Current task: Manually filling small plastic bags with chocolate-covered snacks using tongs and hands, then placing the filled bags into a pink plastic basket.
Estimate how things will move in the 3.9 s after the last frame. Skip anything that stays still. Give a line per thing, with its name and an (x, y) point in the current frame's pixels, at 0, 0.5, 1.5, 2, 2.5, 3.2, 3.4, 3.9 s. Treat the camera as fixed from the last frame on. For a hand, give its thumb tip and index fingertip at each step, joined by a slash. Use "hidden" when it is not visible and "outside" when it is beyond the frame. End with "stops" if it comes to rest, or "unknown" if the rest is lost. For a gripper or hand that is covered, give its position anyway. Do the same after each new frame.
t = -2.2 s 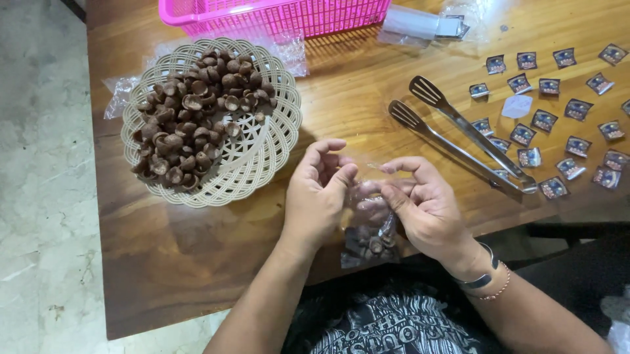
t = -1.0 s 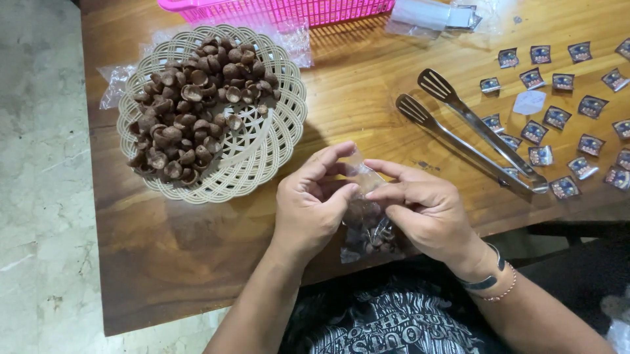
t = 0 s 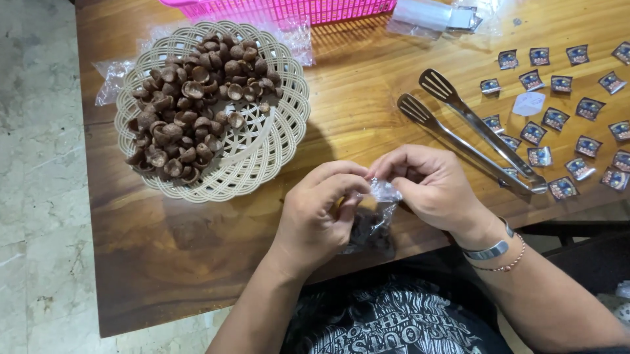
filled clear snack bag: (371, 218) (367, 214) (358, 210) (355, 218) (362, 219) (361, 216) (356, 219) (371, 205)
small printed label sticker: (562, 189) (562, 189) (562, 189) (562, 189) (566, 183) (368, 226) hidden hidden
left hand: (365, 191)/(371, 188) (364, 187)/(363, 179) (343, 186)/(350, 186) (357, 235)/(369, 215) (362, 233)/(370, 214) (361, 236)/(371, 209) (361, 239)/(371, 207) (364, 225)/(363, 178)
right hand: (383, 180)/(370, 173) (386, 170)/(377, 181) (372, 191)/(375, 192) (400, 212)/(374, 212) (567, 190)/(576, 188) (374, 230)/(387, 216) (366, 217)/(378, 212) (372, 223)/(377, 194)

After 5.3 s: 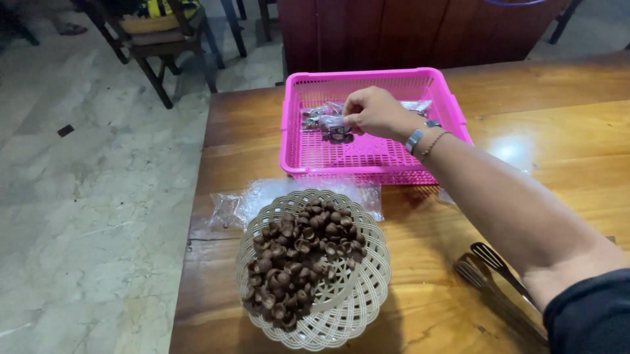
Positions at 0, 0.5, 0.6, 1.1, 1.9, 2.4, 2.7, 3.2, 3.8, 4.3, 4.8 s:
filled clear snack bag: (337, 130) (316, 134) stops
small printed label sticker: (337, 134) (320, 134) stops
clear plastic bag: hidden hidden hidden hidden (348, 193) (443, 235) (472, 332) outside (433, 329) (428, 351) (420, 346)
right hand: (344, 123)/(342, 120) (368, 148)/(364, 140) (386, 177)/(378, 175) (363, 205)/(352, 199) (371, 202)/(370, 200) (501, 259)/(508, 242) outside/(549, 340) outside/(488, 350) outside outside outside

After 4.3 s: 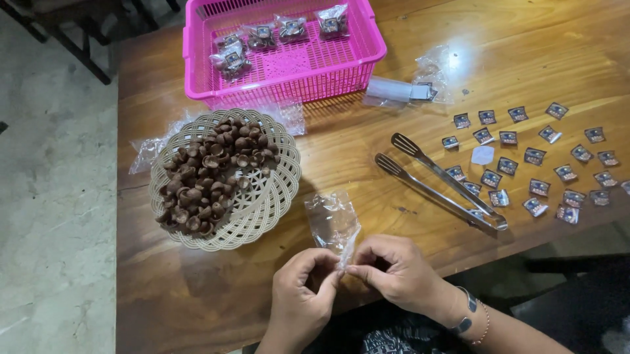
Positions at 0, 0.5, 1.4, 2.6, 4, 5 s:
clear plastic bag: (334, 226) (326, 223) (326, 235) (341, 237) (343, 312) (323, 317)
left hand: (340, 270)/(339, 266) (323, 273)/(331, 258) (347, 265)/(340, 267) (328, 271)/(328, 266) (321, 287)/(336, 270) (317, 311)/(313, 304)
right hand: (346, 269)/(360, 272) (352, 260)/(351, 258) (353, 265)/(347, 275) (347, 261)/(371, 273) (361, 281)/(356, 280) (336, 312)/(340, 314)

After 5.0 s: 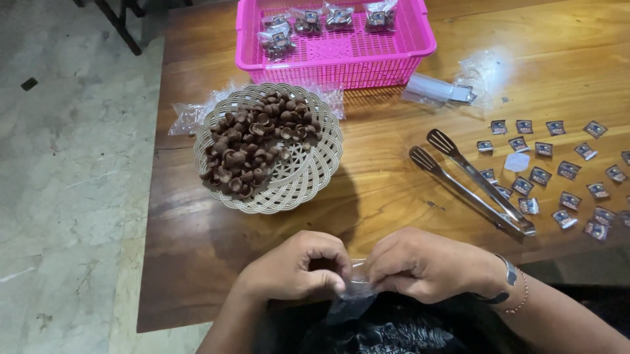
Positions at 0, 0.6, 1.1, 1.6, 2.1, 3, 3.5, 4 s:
clear plastic bag: (354, 293) (333, 269) (301, 244) (304, 248) (303, 250) (297, 233) (304, 238) (305, 240)
slotted metal tongs: (472, 184) (472, 184) (464, 182) (391, 140) (356, 133) (358, 210) (365, 120) (347, 119)
left hand: (347, 287)/(344, 281) (356, 292)/(366, 250) (329, 267)/(322, 227) (332, 275)/(323, 232) (330, 276)/(323, 236) (322, 253)/(317, 222) (329, 258)/(323, 222) (330, 261)/(324, 224)
right hand: (371, 289)/(372, 292) (347, 282)/(327, 269) (452, 198)/(474, 156) (382, 163)/(379, 110) (352, 155)/(347, 116) (363, 236)/(335, 191) (365, 142)/(356, 99) (343, 133)/(338, 111)

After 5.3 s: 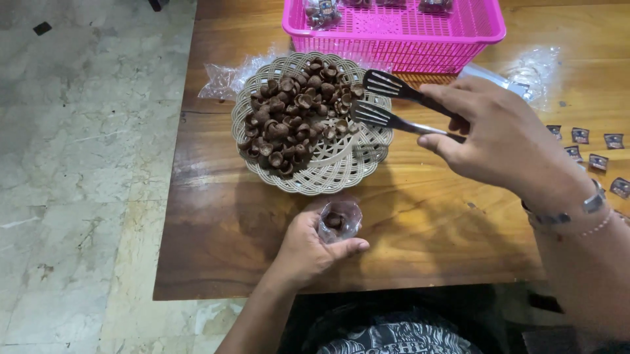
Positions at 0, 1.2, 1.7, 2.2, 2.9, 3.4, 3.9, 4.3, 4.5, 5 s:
slotted metal tongs: (428, 113) (417, 191) (436, 114) (427, 125) (425, 133) (402, 136) (418, 195) (422, 133) (416, 135) (419, 178)
left hand: (365, 243)/(356, 221) (364, 240)/(352, 215) (365, 243)/(354, 206) (364, 241)/(351, 204) (364, 244)/(355, 208) (365, 245)/(357, 211) (363, 245)/(354, 204) stops
right hand: (421, 140)/(419, 86) (419, 216)/(393, 174) (432, 139)/(426, 92) (429, 146)/(411, 107) (419, 160)/(411, 107) (402, 158)/(381, 119) (423, 224)/(391, 171) (418, 152)/(404, 112) (420, 152)/(398, 122) (423, 207)/(398, 151)

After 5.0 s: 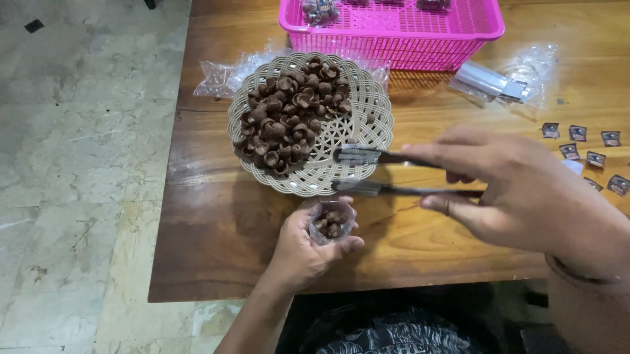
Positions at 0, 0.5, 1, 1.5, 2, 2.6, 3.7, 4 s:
slotted metal tongs: (418, 176) (434, 116) (413, 203) (424, 136) (412, 199) (404, 106) (428, 149) (427, 108)
right hand: (422, 206)/(397, 149) (439, 134)/(422, 114) (424, 223)/(393, 186) (428, 154)/(409, 121) (425, 215)/(396, 191) (393, 128)/(387, 81) (428, 180)/(408, 119) (415, 129)/(412, 79)

